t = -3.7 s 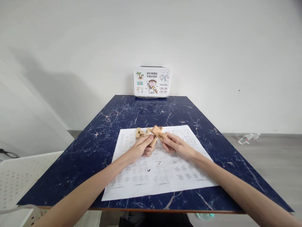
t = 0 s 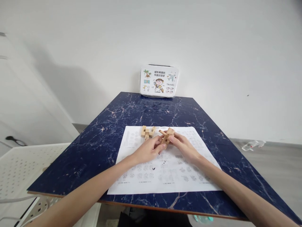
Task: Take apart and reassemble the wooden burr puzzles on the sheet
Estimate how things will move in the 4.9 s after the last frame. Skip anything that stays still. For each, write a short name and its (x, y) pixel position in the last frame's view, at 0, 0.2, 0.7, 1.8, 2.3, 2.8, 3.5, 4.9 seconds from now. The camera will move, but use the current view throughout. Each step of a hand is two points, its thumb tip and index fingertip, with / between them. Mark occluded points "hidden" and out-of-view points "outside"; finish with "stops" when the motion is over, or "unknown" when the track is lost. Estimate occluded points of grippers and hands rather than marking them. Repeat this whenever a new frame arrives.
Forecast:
brown wooden cross puzzle: (168, 135) (168, 135) (169, 133) (188, 124) (186, 126) (190, 125) stops
pale wooden burr puzzle: (146, 132) (146, 132) (146, 132) (148, 133) (148, 133) (157, 139) (157, 138) (158, 135)
left hand: (166, 145)/(161, 149) (166, 144)/(163, 148) (162, 136)/(163, 137) (153, 137)/(150, 124) (152, 136)/(153, 127) (158, 144)/(162, 131) (158, 143)/(153, 134) (161, 134)/(162, 133)
right hand: (169, 137)/(165, 139) (167, 138)/(163, 140) (173, 130)/(165, 132) (184, 124)/(187, 124) (190, 120)/(190, 121) (166, 142)/(161, 133) (167, 145)/(165, 135) (175, 133)/(168, 133)

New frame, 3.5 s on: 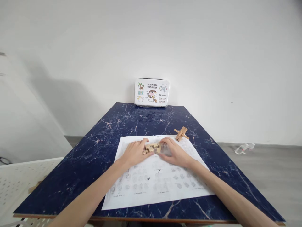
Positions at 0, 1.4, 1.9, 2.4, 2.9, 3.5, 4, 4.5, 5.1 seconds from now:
pale wooden burr puzzle: (152, 148) (153, 145) (155, 141) (160, 143) (157, 146) (155, 151) (155, 147) stops
left hand: (153, 153)/(148, 144) (156, 144)/(156, 143) (157, 145)/(158, 142) (155, 142)/(160, 144) (158, 149)/(161, 145) (163, 161)/(160, 145) (161, 157)/(158, 142) (162, 159)/(160, 145) (161, 161)/(159, 143)
right hand: (162, 155)/(160, 145) (168, 142)/(163, 142) (168, 141)/(163, 143) (168, 144)/(163, 146) (164, 149)/(160, 148) stops

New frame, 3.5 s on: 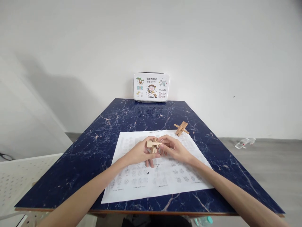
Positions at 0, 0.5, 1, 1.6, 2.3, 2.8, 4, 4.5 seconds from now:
pale wooden burr puzzle: (153, 146) (154, 142) (154, 142) (154, 142) (147, 135) (148, 135) (159, 149) (155, 143)
left hand: (161, 156)/(159, 140) (160, 152)/(157, 137) (160, 154)/(158, 140) (160, 156)/(158, 138) (154, 139)/(149, 132) (156, 143)/(150, 130) (162, 159)/(162, 142) (161, 155)/(158, 136)
right hand: (160, 146)/(158, 143) (161, 146)/(159, 142) (162, 144)/(161, 141) (162, 146)/(160, 142) (159, 147)/(156, 136) (160, 143)/(160, 140) (162, 153)/(154, 146) (160, 145)/(158, 143)

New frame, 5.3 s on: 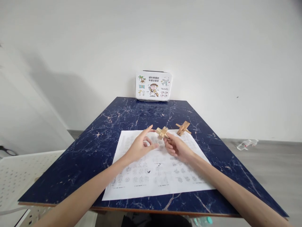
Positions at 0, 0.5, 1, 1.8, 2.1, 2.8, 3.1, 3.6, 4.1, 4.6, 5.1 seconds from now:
pale wooden burr puzzle: (162, 133) (174, 126) stops
left hand: (159, 145)/(155, 127) (158, 144)/(157, 139) (159, 145)/(158, 149) (155, 149)/(154, 151) (158, 148)/(155, 151) (158, 148)/(152, 152) (157, 150)/(151, 153) stops
right hand: (166, 133)/(166, 143) (163, 137)/(166, 143) (162, 141)/(165, 146) (163, 142)/(171, 147) (163, 144)/(170, 149) (184, 140)/(189, 144) (190, 133)/(191, 132) (188, 133)/(190, 125) (188, 133)/(186, 127) (189, 132)/(190, 132) (191, 132)/(194, 130)

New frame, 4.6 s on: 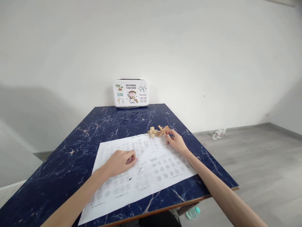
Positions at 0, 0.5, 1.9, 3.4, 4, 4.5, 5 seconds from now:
brown wooden cross puzzle: (163, 131) (163, 132) (162, 136) (142, 160) stops
left hand: (136, 159)/(131, 163) (136, 160)/(131, 164) (136, 160)/(131, 164) (146, 176)/(146, 150) stops
right hand: (166, 135)/(167, 135) (167, 135)/(170, 133) (167, 134)/(168, 139) (152, 160)/(153, 161) (151, 160)/(151, 163) (151, 161)/(151, 163) (150, 161)/(149, 160)

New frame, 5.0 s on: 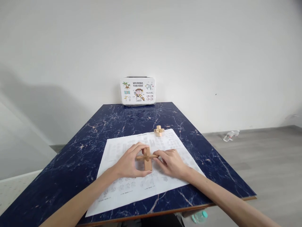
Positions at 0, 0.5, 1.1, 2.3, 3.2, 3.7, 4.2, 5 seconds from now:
brown wooden cross puzzle: (147, 158) (147, 157) (149, 159) (147, 157) (148, 158) (149, 159) (149, 158) (153, 148)
brown slotted wooden puzzle piece: hidden hidden hidden (145, 159) (148, 161) (149, 162) (146, 159) (127, 142)
left hand: (151, 173)/(151, 149) (150, 172)/(151, 149) (150, 174)/(152, 150) (150, 174)/(148, 146) (153, 175)/(152, 148) (152, 176)/(151, 149) (150, 172)/(149, 148) (136, 147)/(128, 137)
right hand: (156, 159)/(155, 158) (155, 159)/(154, 160) (156, 161)/(156, 162) (154, 163)/(156, 158) (153, 163)/(154, 159) (153, 166)/(156, 163) (154, 163)/(155, 160) (158, 152)/(158, 150)

